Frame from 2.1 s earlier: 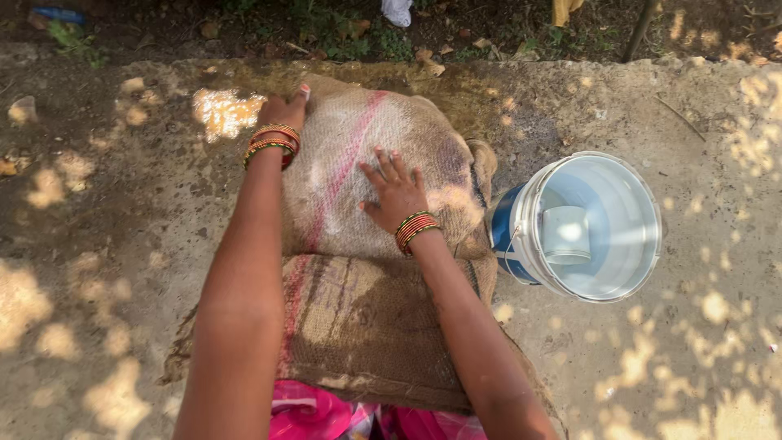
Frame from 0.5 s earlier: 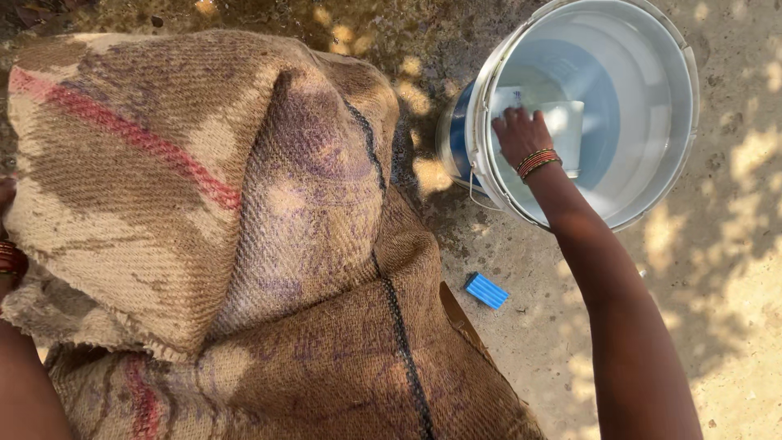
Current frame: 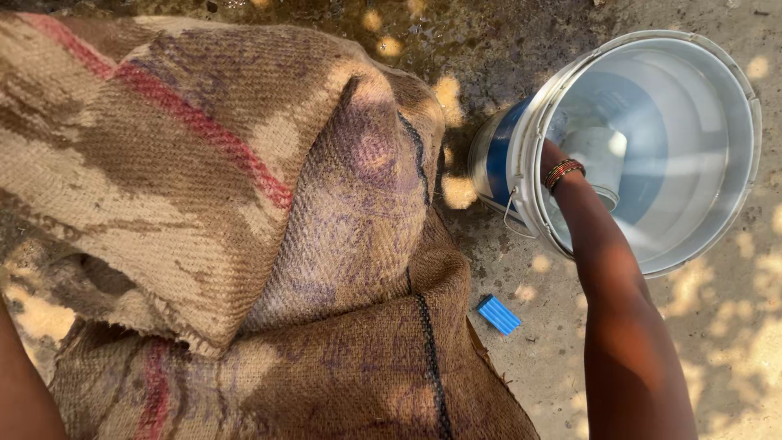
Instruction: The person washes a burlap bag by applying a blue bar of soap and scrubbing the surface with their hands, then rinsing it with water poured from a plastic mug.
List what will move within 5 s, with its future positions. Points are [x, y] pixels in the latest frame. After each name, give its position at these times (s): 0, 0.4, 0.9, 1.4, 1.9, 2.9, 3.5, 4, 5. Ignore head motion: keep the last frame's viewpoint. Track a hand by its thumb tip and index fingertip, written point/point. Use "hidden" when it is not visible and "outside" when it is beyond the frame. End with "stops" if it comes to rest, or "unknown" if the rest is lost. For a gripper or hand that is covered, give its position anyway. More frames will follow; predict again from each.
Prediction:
brown burlap bag with red stripe: hidden hidden [302, 299] [337, 252] [346, 239] [323, 260] [268, 350] [272, 339] [253, 334]
white plastic mug: [594, 165] [605, 191] [620, 194] [536, 428] [179, 439] [678, 163] [629, 311] outside outside
right hand: [516, 167]/[516, 153] [542, 171]/[539, 144] [616, 186]/[629, 173] [615, 304]/[610, 269] [414, 256]/[337, 221] [671, 162]/[686, 144] [534, 79]/[531, 42] [217, 255]/[290, 253] [161, 167]/[216, 220]

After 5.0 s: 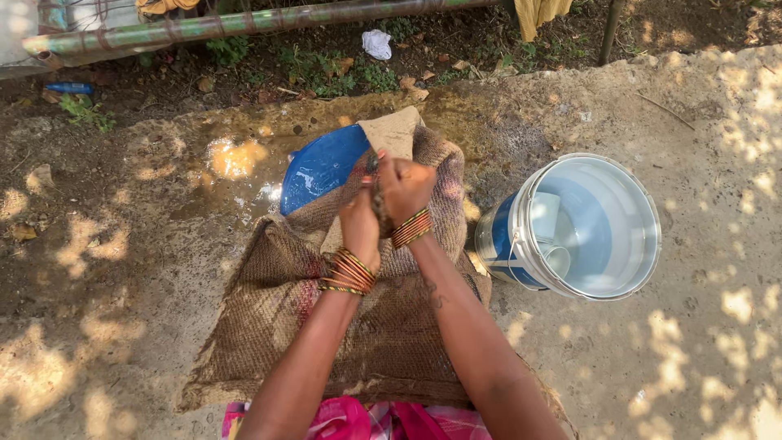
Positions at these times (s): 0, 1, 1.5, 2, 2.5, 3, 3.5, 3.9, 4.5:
brown burlap bag with red stripe: [373, 281] [376, 285] [377, 286] [393, 286] [374, 289] [377, 286] [377, 287] [371, 284] [371, 293]
left hand: [359, 177]/[367, 205] [358, 175]/[368, 195] [350, 164]/[352, 158] [356, 156]/[368, 174] [338, 158]/[353, 185] [352, 164]/[362, 190] [372, 173]/[377, 193] [366, 170]/[380, 191] [356, 167]/[368, 189]
right hand: [375, 157]/[380, 192] [380, 160]/[386, 191] [392, 152]/[392, 186] [360, 194]/[384, 220] [350, 202]/[372, 228] [362, 200]/[378, 228] [375, 185]/[393, 216] [382, 179]/[394, 209] [366, 201]/[385, 229]

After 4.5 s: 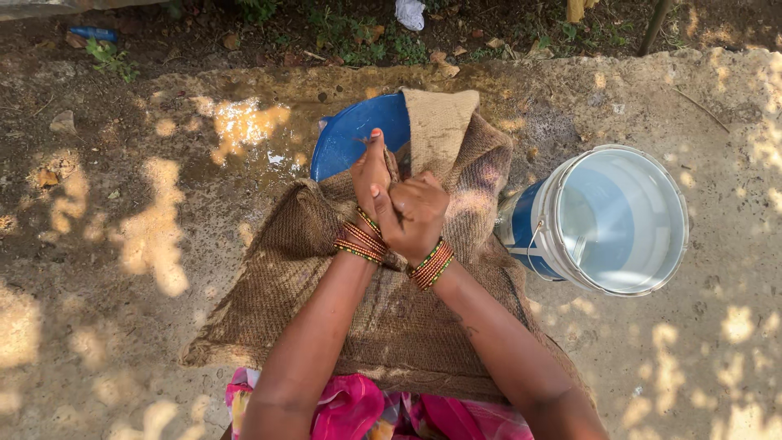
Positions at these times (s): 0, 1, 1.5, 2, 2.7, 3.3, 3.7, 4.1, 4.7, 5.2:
brown burlap bag with red stripe: [385, 269] [407, 267] [414, 273] [420, 279] [412, 276] [416, 286] [418, 288] stops
white plastic mug: [568, 244] [568, 244] [568, 244] [568, 244] [546, 232] [587, 328] [513, 299] [519, 291] [538, 306] [538, 306]
left hand: [381, 135]/[391, 159] [357, 150]/[359, 155] unknown
right hand: [391, 172]/[406, 204] [606, 248]/[617, 243] [514, 355]/[511, 335] [548, 244]/[553, 244] [576, 239]/[577, 232] [583, 331]/[577, 326] [515, 315]/[510, 310] [520, 312]/[513, 309] [501, 345]/[500, 331] [488, 360]/[495, 356]

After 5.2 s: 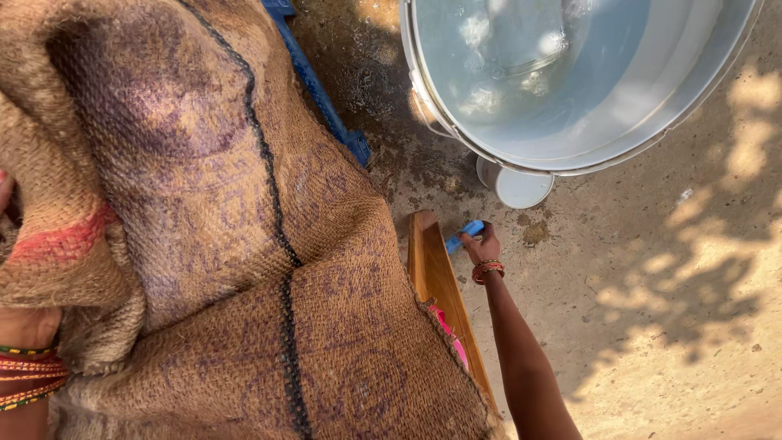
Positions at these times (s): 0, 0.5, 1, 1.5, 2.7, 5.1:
brown burlap bag with red stripe: [214, 251] [205, 255] [124, 178] [68, 211] [8, 367] hidden
blue bar of soap: [464, 236] [409, 275] [465, 61] hidden hidden [551, 261]
left hand: [36, 197]/[66, 179] outside/[36, 171] outside [21, 53]/[35, 134] outside unknown
right hand: [460, 230]/[477, 219] [459, 248]/[425, 217] [491, 74]/[500, 47] outside unknown

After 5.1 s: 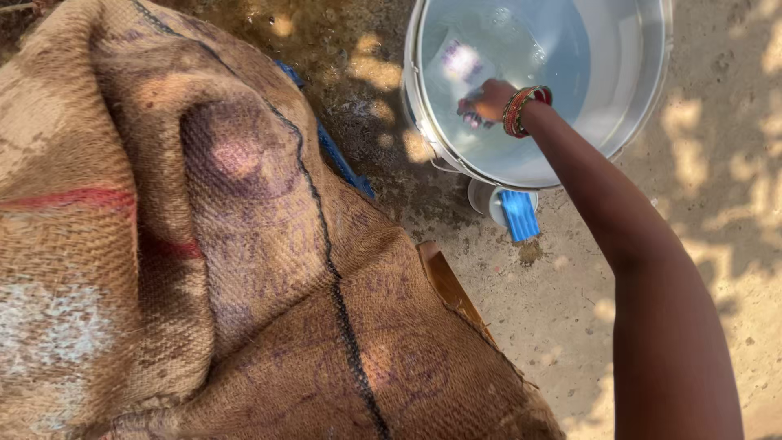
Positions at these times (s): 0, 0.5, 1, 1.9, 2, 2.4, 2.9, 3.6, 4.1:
brown burlap bag with red stripe: hidden [79, 386] [189, 425] [191, 403] [197, 409] outside [172, 413] [254, 363] [243, 355]
right hand: [461, 99]/[465, 112] outside/[499, 9] outside outside outside outside/[358, 426] [393, 413]/[390, 386] outside outside/[92, 192]

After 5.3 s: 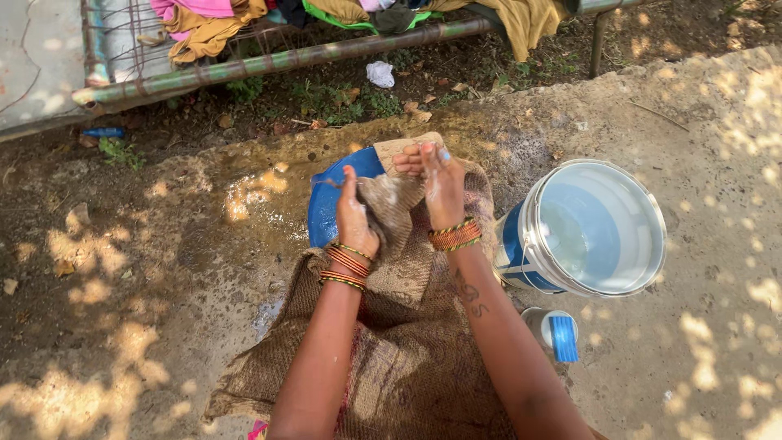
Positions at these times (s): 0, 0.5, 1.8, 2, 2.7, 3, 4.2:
left hand: [347, 171]/[374, 177] [342, 183]/[367, 172] [325, 169]/[338, 198] [359, 196]/[374, 219] [364, 203]/[379, 215] [355, 197]/[371, 209] [368, 181]/[376, 181]
right hand: [429, 142]/[413, 163] [354, 180]/[353, 141] [343, 208]/[348, 217] [363, 182]/[372, 203] [364, 190]/[373, 209] [351, 209]/[365, 226] [373, 180]/[381, 204]

